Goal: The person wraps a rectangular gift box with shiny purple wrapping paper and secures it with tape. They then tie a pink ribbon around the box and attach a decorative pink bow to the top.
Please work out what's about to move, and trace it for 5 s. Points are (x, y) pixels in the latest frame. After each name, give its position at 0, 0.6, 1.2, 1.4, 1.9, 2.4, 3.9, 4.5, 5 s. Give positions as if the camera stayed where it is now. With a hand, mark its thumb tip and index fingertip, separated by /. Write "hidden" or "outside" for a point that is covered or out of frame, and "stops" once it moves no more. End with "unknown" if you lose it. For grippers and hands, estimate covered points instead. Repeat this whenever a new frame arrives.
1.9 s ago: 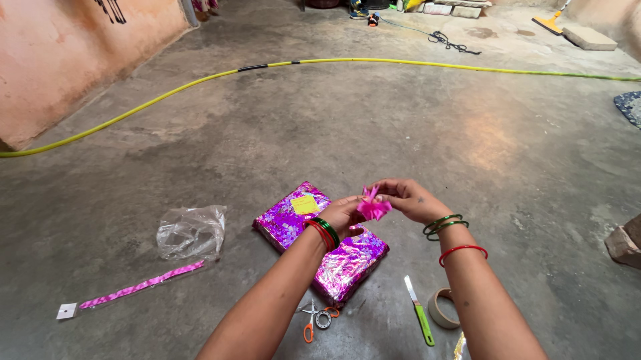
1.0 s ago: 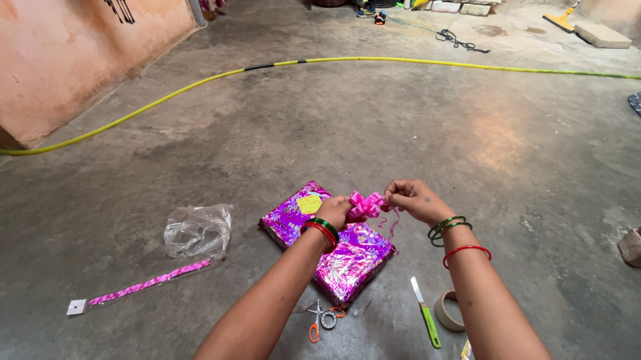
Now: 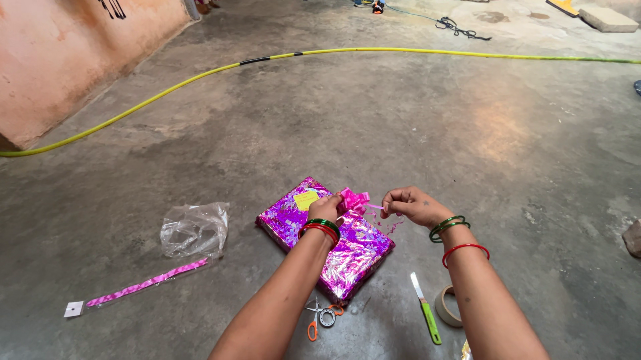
pink ribbon bow: (354, 202) (353, 201) (372, 204) (379, 206) (395, 194) (383, 207) (281, 159) (268, 159) (278, 164)
green-handled knife: (427, 309) (427, 309) (427, 309) (427, 309) (427, 309) (427, 309) (365, 198) (285, 157) (287, 187)
left hand: (338, 195)/(342, 195) (337, 190)/(342, 195) (336, 183)/(338, 184) (312, 178)/(313, 179) (267, 192)/(269, 193) (383, 207)/(386, 206) (268, 136)/(295, 148) (262, 141)/(278, 146) (276, 147)/(283, 143)
right hand: (388, 209)/(385, 213) (383, 211)/(375, 204) (377, 202)/(374, 204) (385, 203)/(382, 205) (402, 191)/(396, 193) (392, 205)/(386, 206) (362, 174)/(358, 180) (296, 152)/(288, 174) (299, 179)/(289, 198)

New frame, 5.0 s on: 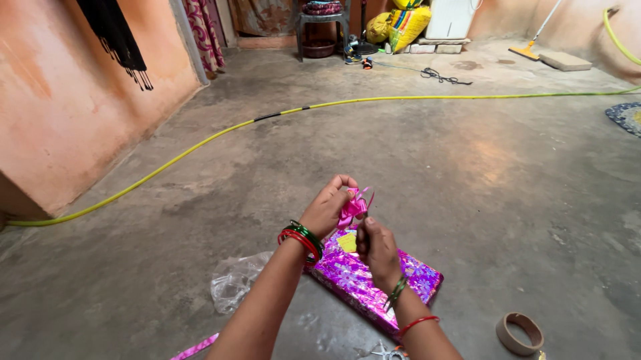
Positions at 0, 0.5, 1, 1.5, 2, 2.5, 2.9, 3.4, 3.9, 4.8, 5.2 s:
pink ribbon bow: (353, 207) (367, 211) (375, 200) (375, 203) (379, 203) (391, 200) (384, 207) (386, 209) (395, 212) stops
green-handled knife: (364, 228) (382, 216) (393, 214) (391, 212) (392, 219) (408, 219) (406, 232) (397, 238) (403, 225) (409, 237) (404, 241)
left hand: (350, 192)/(356, 188) (388, 221)/(379, 204) (377, 205)/(385, 190) (380, 206)/(387, 196) (384, 207)/(388, 199) (395, 206)/(397, 198) (383, 205)/(390, 202) (387, 210)/(392, 204) (401, 214)/(402, 210) (403, 218)/(405, 213) (402, 219)/(407, 217)
right hand: (372, 220)/(363, 240) (389, 213)/(377, 234) (398, 208)/(389, 232) (394, 207)/(379, 225) (403, 210)/(384, 225) (413, 202)/(403, 225) (410, 212)/(402, 232) (404, 214)/(384, 232) (411, 213)/(397, 232) (416, 214)/(402, 233) (415, 215)/(402, 237)

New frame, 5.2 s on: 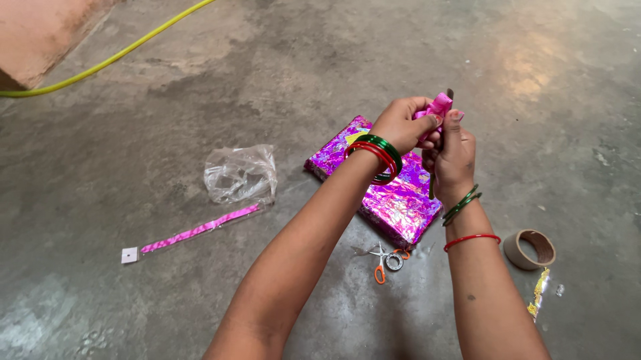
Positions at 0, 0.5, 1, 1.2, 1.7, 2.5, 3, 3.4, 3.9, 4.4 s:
pink ribbon bow: (435, 109) (427, 112) (418, 114) (413, 118) (352, 132) (386, 114) (389, 122) (385, 121) (385, 124) (390, 131)
green-handled knife: (441, 142) (435, 148) (427, 149) (423, 151) (427, 147) (428, 151) (407, 152) (437, 168) (408, 155) (406, 156)
left hand: (439, 116)/(446, 115) (439, 124)/(438, 123) (429, 124)/(431, 122) (423, 126)/(428, 121) (359, 140)/(355, 136) (395, 119)/(397, 119) (399, 129)/(398, 119) (396, 127)/(394, 125) (394, 128)/(391, 122) (398, 139)/(395, 126)
right hand: (461, 111)/(436, 138) (455, 116)/(433, 145) (441, 118)/(422, 144) (437, 121)/(418, 148) (440, 114)/(436, 147) (439, 138)/(425, 163) (415, 144)/(403, 168) (454, 142)/(436, 162) (412, 145)/(407, 172) (413, 140)/(405, 169)

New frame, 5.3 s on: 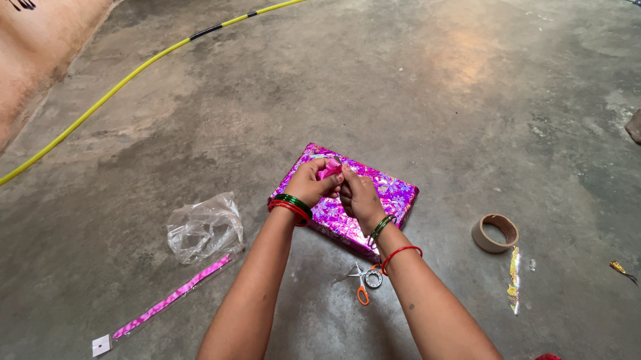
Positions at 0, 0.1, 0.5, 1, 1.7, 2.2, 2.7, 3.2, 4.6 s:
pink ribbon bow: (330, 169) (330, 168) (331, 171) (330, 175) (321, 180) (301, 187) (246, 196) (317, 146) (355, 205)
green-handled knife: (347, 187) (347, 187) (348, 189) (349, 205) (353, 202) (370, 194) (436, 162) (375, 175) (373, 173)
left hand: (341, 176)/(341, 170) (341, 175)/(341, 172) (341, 176)/(341, 175) (340, 179)/(338, 177) (330, 188)/(329, 186) (309, 192)/(309, 188) (255, 198)/(255, 196) (319, 141)/(326, 134) (347, 173)/(352, 166)
right hand: (347, 165)/(351, 192) (348, 165)/(352, 192) (347, 166)/(346, 194) (346, 170)/(357, 198) (353, 172)/(363, 200) (376, 156)/(381, 185) (460, 120)/(447, 153) (382, 148)/(369, 168) (354, 169)/(352, 165)

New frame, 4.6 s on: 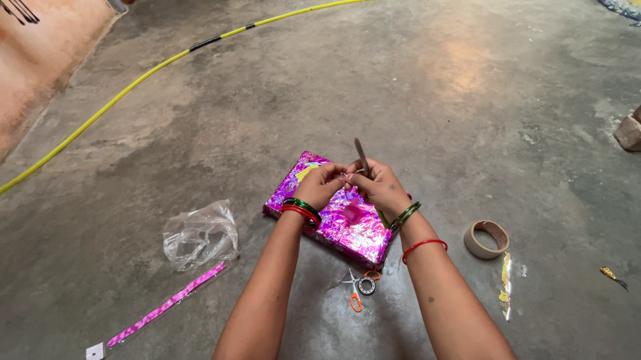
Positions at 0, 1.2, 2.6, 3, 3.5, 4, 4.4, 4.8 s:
pink ribbon bow: (352, 212) (329, 187) (346, 178) (347, 177) (347, 181) (345, 180) (341, 181) (337, 182)
left hand: (345, 180)/(350, 174) (330, 173)/(324, 166) (356, 186)/(352, 168) (351, 180)/(352, 179) (352, 183)/(355, 179) (353, 182)/(355, 179) (350, 181)/(349, 178) (347, 181)/(344, 181)
right hand: (350, 176)/(349, 173) (360, 182)/(366, 194) (367, 167)/(363, 193) (365, 171)/(368, 194) (361, 176)/(362, 199) stops

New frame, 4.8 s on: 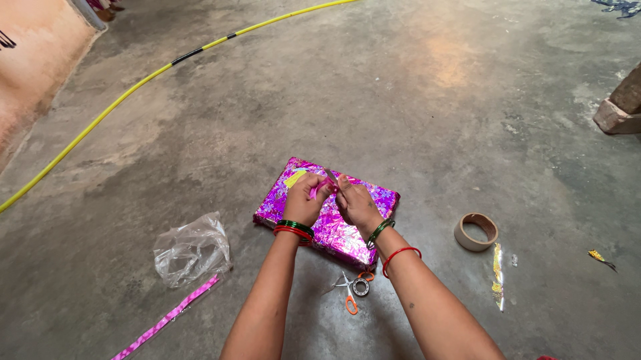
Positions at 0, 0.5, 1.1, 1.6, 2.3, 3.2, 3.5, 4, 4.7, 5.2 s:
pink ribbon bow: (320, 187) (319, 189) (296, 200) (227, 238) (305, 184) (342, 183) (345, 181) (329, 182) (324, 178) (328, 182)
green-handled knife: (342, 190) (343, 190) (351, 188) (395, 180) (421, 246) hidden hidden hidden hidden hidden
left hand: (330, 186)/(328, 185) (326, 192)/(321, 190) (301, 203)/(298, 201) (230, 237)/(225, 236) (306, 184)/(314, 187) (314, 179)/(324, 186) (321, 185)/(326, 190) (319, 186)/(320, 189) (313, 186)/(315, 189) (319, 189)/(325, 188)
right hand: (344, 175)/(347, 207) (344, 175)/(350, 205) (350, 169)/(355, 199) (405, 138)/(399, 170) (413, 243)/(431, 242) (355, 183)/(350, 182) (360, 179)/(355, 179) (358, 177)/(349, 185) (368, 179)/(365, 182) (350, 194)/(345, 183)

